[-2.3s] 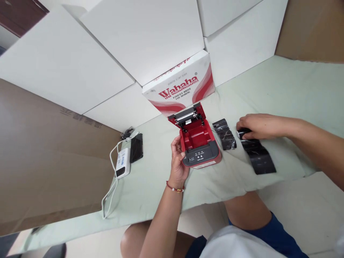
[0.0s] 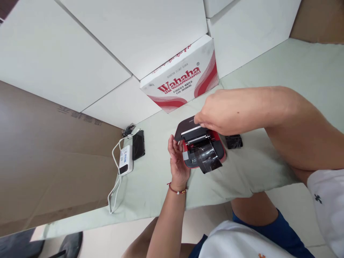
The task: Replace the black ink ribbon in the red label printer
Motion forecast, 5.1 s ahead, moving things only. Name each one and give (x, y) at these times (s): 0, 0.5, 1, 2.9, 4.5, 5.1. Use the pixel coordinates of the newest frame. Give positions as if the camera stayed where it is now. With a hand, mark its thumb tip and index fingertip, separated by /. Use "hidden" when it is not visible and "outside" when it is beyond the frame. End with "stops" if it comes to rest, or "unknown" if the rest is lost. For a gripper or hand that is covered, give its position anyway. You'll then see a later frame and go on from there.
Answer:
black ink ribbon roll: (234, 141) (234, 141) (234, 141) (228, 127) (201, 144) (201, 146)
left hand: (169, 153)/(172, 136) (180, 153)/(185, 146) (188, 153)/(169, 133) (185, 153)/(180, 136) (184, 159)/(191, 150) (191, 161)/(194, 159)
right hand: (210, 125)/(216, 128) (212, 135)/(217, 137) (203, 125)/(208, 130) (224, 107)/(227, 104) (202, 139)/(203, 138) (193, 117)/(195, 115)

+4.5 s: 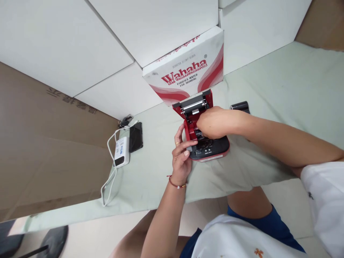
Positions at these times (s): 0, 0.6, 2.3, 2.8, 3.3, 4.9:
black ink ribbon roll: (240, 108) (240, 108) (240, 108) (240, 108) (240, 108) (209, 140)
left hand: (188, 151)/(194, 143) (195, 154)/(197, 152) (190, 147)/(172, 128) (189, 146)/(183, 131) stops
right hand: (205, 133)/(206, 133) (199, 109)/(201, 108) unknown

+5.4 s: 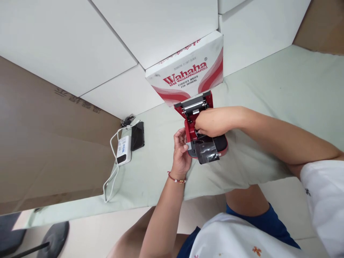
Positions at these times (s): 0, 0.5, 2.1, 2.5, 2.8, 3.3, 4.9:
black ink ribbon roll: (205, 143) (206, 140) (206, 143) (225, 121) (234, 123) (247, 126) (247, 126)
black ink ribbon roll: hidden (225, 120) (225, 120) (225, 120) (225, 120) (228, 124) (203, 134)
left hand: (187, 144)/(184, 130) (187, 145)/(173, 125) (189, 144)/(183, 131) stops
right hand: (201, 131)/(204, 134) (206, 109)/(208, 109) (203, 130)/(202, 130) (225, 111)/(217, 107) unknown

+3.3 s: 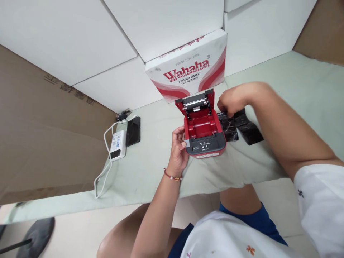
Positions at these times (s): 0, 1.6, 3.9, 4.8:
black ink ribbon roll: (227, 123) (201, 132) (204, 140) (230, 95)
left hand: (185, 142)/(183, 129) (185, 142)/(181, 128) (191, 141)/(174, 114) (191, 141)/(185, 116)
right hand: (231, 115)/(228, 114) (199, 103)/(192, 100) (230, 146)/(227, 152) (234, 95)/(221, 93)

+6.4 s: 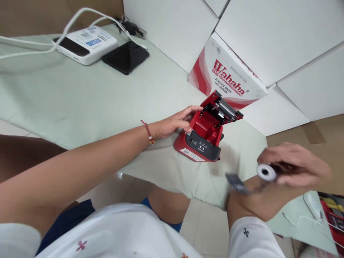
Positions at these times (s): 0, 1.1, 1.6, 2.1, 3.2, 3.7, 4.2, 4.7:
black ink ribbon roll: (264, 173) (202, 144) (202, 144) (202, 144) (203, 143) (237, 143) (227, 154) (227, 154)
black ink ribbon roll: hidden hidden hidden hidden hidden hidden (222, 143) (238, 142)
left hand: (190, 131)/(205, 111) (190, 132)/(206, 108) (192, 128)/(206, 102) (193, 132)/(204, 121) (189, 131)/(206, 105) (193, 126)/(205, 106) (193, 127)/(205, 108) (192, 128)/(204, 111)
right hand: (268, 173)/(255, 163) (217, 129)/(210, 128) (234, 128)/(230, 117) (221, 140)/(218, 147) (205, 133)/(200, 130) (243, 138)/(238, 135) (223, 144)/(219, 141) (243, 148)/(237, 139)

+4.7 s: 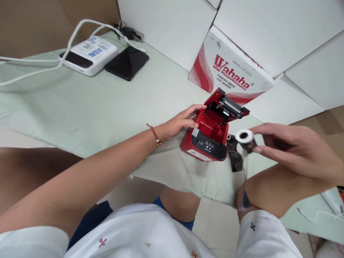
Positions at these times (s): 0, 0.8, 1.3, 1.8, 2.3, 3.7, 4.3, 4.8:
black ink ribbon roll: (246, 140) (210, 139) (208, 141) (208, 141) (208, 141) (210, 140) (247, 125) (227, 144)
left hand: (197, 128)/(208, 109) (196, 129)/(209, 109) (196, 128)/(209, 109) (200, 114)/(209, 102) (198, 130)/(209, 102) (195, 133)/(211, 106) (195, 131)/(209, 107) (195, 130)/(209, 108)
right hand: (251, 146)/(244, 137) (212, 134)/(206, 132) (248, 118)/(239, 104) (234, 129)/(225, 120) (226, 138)/(219, 143) (211, 130)/(207, 126) (251, 128)/(247, 119) (233, 137)/(227, 132)

